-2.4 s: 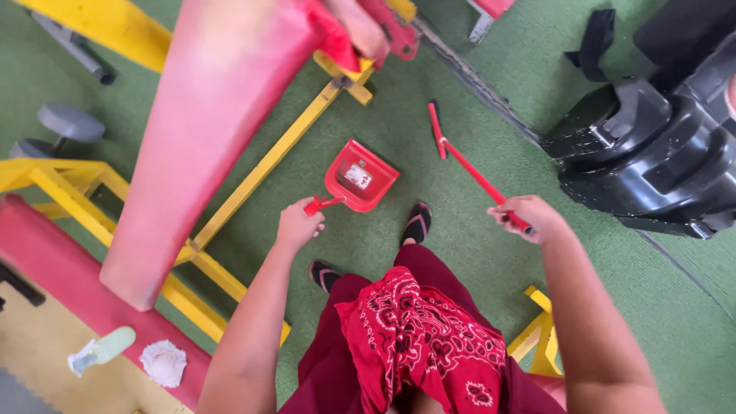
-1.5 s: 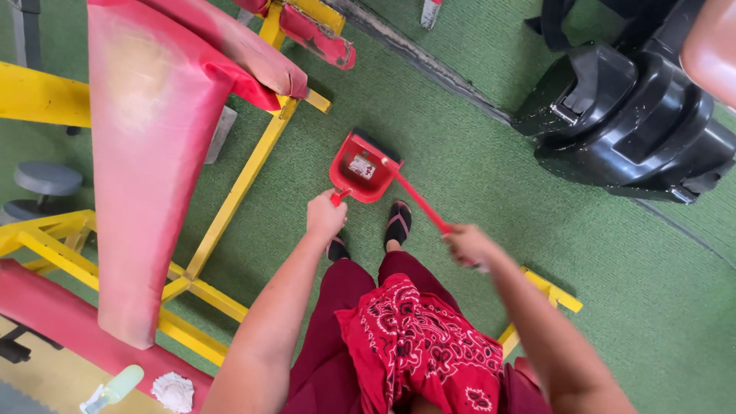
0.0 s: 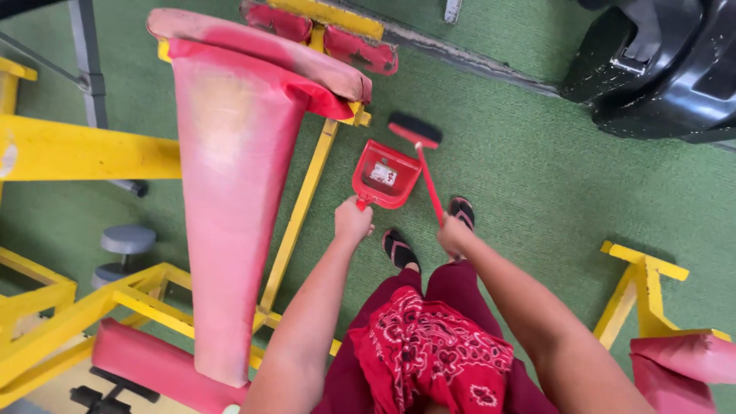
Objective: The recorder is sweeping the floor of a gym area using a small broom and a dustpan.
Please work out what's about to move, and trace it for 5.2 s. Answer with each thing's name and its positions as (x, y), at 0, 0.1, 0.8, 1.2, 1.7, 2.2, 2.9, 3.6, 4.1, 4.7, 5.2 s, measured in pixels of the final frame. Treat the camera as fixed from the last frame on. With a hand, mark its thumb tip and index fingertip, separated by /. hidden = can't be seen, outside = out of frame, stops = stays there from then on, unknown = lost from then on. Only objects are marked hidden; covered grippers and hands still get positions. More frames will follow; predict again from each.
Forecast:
red dustpan with long handle: (383, 177) (384, 181) (454, 119) (529, 55) outside outside outside outside outside (475, 6) (434, 52)
small red broom: (425, 170) (423, 194) (542, 127) (642, 64) outside outside outside outside outside outside (463, 47)
left hand: (366, 208)/(366, 195) (366, 208)/(366, 196) (414, 154)/(407, 141) (489, 87)/(476, 76) (533, 5)/outside outside outside outside outside (487, 65)/(468, 65) (456, 81)/(441, 84)
right hand: (444, 231)/(444, 215) (456, 242)/(452, 225) (559, 161)/(567, 172) (672, 95)/(680, 104) outside/(718, 13) outside outside outside outside outside (519, 57)/(504, 48)

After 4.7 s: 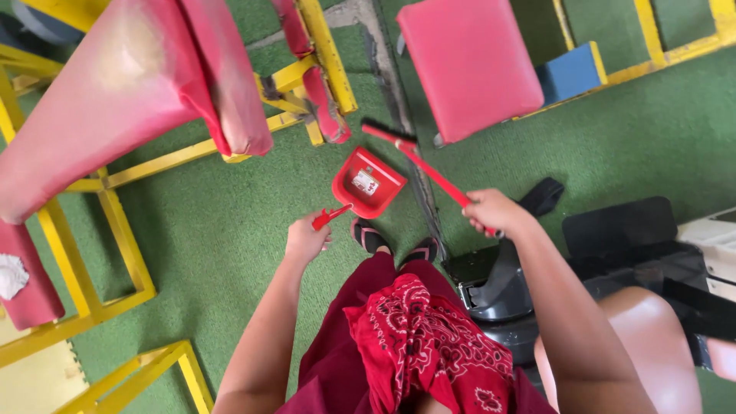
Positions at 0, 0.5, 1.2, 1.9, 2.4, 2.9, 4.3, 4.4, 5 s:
red dustpan with long handle: (366, 184) (318, 180) (352, 153) (376, 56) (376, 3) outside outside outside outside
small red broom: (434, 175) (371, 187) (407, 155) (438, 51) outside outside outside outside outside
left hand: (326, 228)/(325, 212) (305, 214)/(303, 203) (349, 189)/(344, 177) (398, 109)/(378, 103) (401, 58)/(377, 51) outside outside outside outside
right hand: (466, 214)/(460, 206) (387, 233)/(392, 216) (433, 204)/(434, 200) (482, 96)/(472, 93) (507, 48)/(504, 46) outside outside outside outside

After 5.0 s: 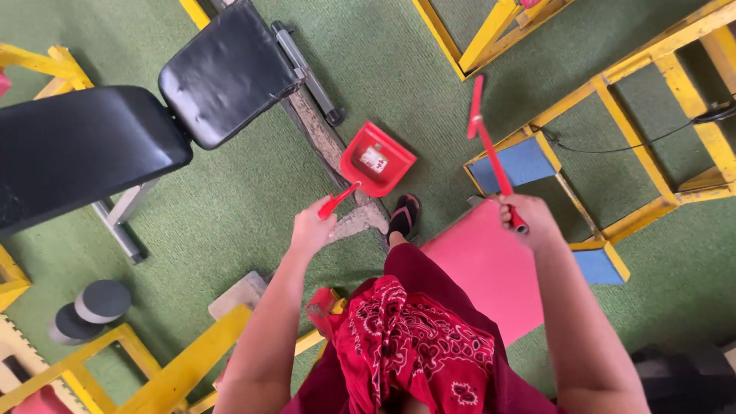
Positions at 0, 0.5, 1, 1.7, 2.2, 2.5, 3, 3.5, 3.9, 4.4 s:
red dustpan with long handle: (374, 162) (388, 142) (384, 141) (369, 145) (344, 134) (342, 130) (356, 109) stops
small red broom: (491, 152) (477, 137) (465, 160) (431, 175) (395, 168) (382, 161) (416, 27) (405, 123) (437, 27) (416, 110)
left hand: (334, 216)/(329, 196) (361, 176)/(355, 160) (368, 170)/(359, 154) (333, 165)/(336, 151) (327, 159)/(323, 143) (322, 147)/(317, 133) (325, 151)/(322, 138) (354, 142)/(343, 137) (357, 133)/(343, 130) (352, 137)/(341, 132)
right hand: (502, 200)/(501, 202) (456, 196)/(462, 193) (498, 223)/(492, 214) (461, 239)/(460, 223) (383, 222)/(392, 218) (405, 218)/(401, 205) (439, 68)/(436, 68) (447, 169)/(438, 150) (486, 58)/(473, 48) (470, 135)/(455, 124)

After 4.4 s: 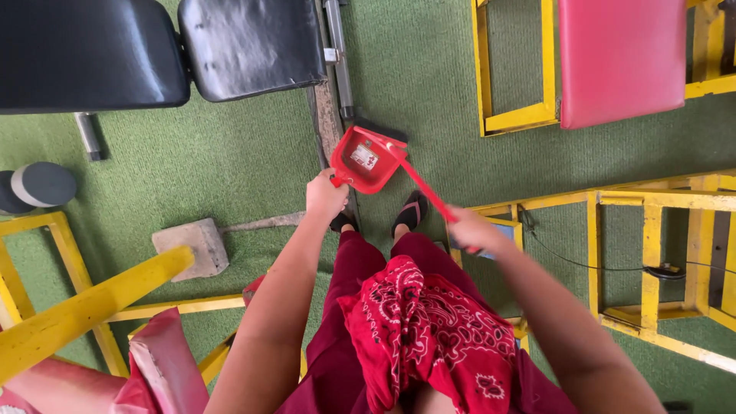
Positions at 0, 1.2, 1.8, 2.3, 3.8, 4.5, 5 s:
red dustpan with long handle: (365, 161) (335, 176) (336, 160) (385, 55) (385, 12) (382, 30) (369, 33)
small red broom: (416, 177) (428, 192) (376, 191) (457, 21) outside outside (450, 56)
left hand: (344, 185)/(337, 171) (318, 202)/(315, 186) (304, 183)/(315, 172) (354, 109)/(354, 93) (382, 60)/(371, 57) (378, 56)/(368, 58) (366, 69)/(365, 68)
right hand: (451, 228)/(445, 206) (408, 249)/(412, 239) (378, 252)/(376, 244) (466, 109)/(468, 113) (461, 16)/(452, 9) (502, 47)/(490, 31) (490, 134)/(488, 113)

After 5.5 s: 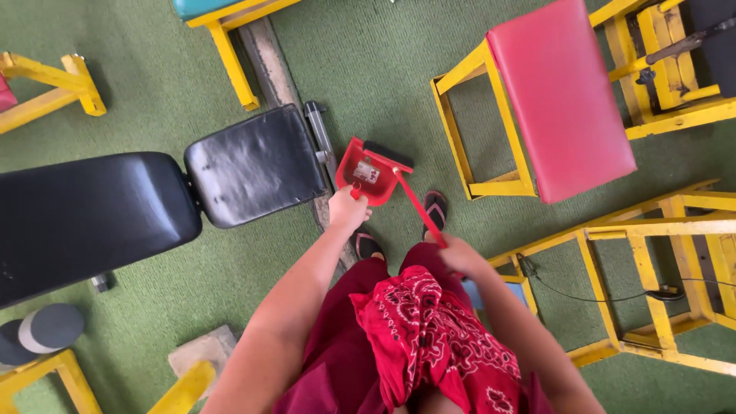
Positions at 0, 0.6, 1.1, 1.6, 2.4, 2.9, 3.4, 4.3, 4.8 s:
red dustpan with long handle: (367, 175) (375, 105) (386, 19) (377, 18) (349, 29) (334, 27) (331, 20) (338, 36) (344, 46)
small red broom: (412, 197) (431, 94) outside (426, 41) (397, 58) outside (385, 16) outside (394, 9)
left hand: (362, 197)/(354, 184) (357, 144)/(355, 131) (373, 57)/(364, 51) (372, 54)/(359, 50) (351, 58)/(338, 55) (345, 74)/(335, 73) (350, 48)/(340, 55) (354, 58)/(340, 66) (362, 68)/(349, 75)
right hand: (439, 253)/(429, 238) (455, 142)/(453, 145) outside (448, 87)/(445, 84) (422, 98)/(412, 87) outside (448, 29)/(432, 22) outside (438, 26)/(427, 31)

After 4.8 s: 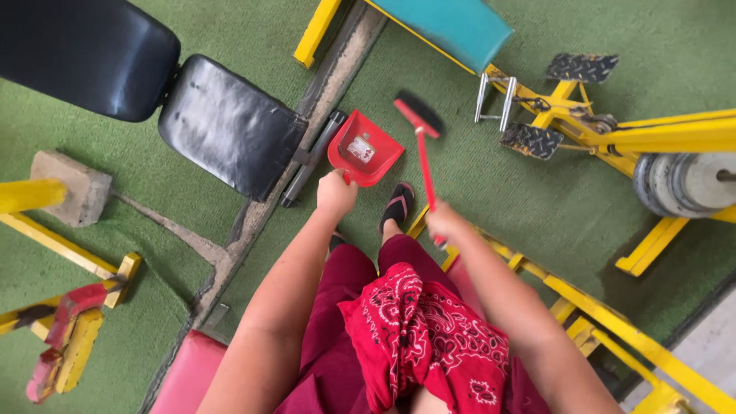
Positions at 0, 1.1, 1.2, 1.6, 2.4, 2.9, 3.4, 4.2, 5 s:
red dustpan with long handle: (362, 151) (312, 219) (310, 220) (304, 216) (276, 261) (241, 294) (171, 312) (97, 319) (47, 248)
small red broom: (425, 166) (363, 261) (378, 261) (385, 233) (339, 274) (251, 291) (165, 324) (97, 330) (17, 180)
left hand: (353, 181)/(343, 171) (314, 244)/(312, 237) (312, 244)/(309, 236) (316, 245)/(309, 239) (258, 293)/(265, 290) (220, 333)/(229, 327) (174, 364)/(170, 349) (108, 361)/(107, 344) (67, 290)/(69, 280)
right hand: (431, 215)/(427, 204) (373, 317)/(373, 289) (405, 318)/(407, 290) (382, 278)/(386, 266) (377, 315)/(377, 310) (300, 303)/(305, 297) (212, 317)/(220, 321) (136, 341)/(142, 346) (60, 190)/(64, 194)

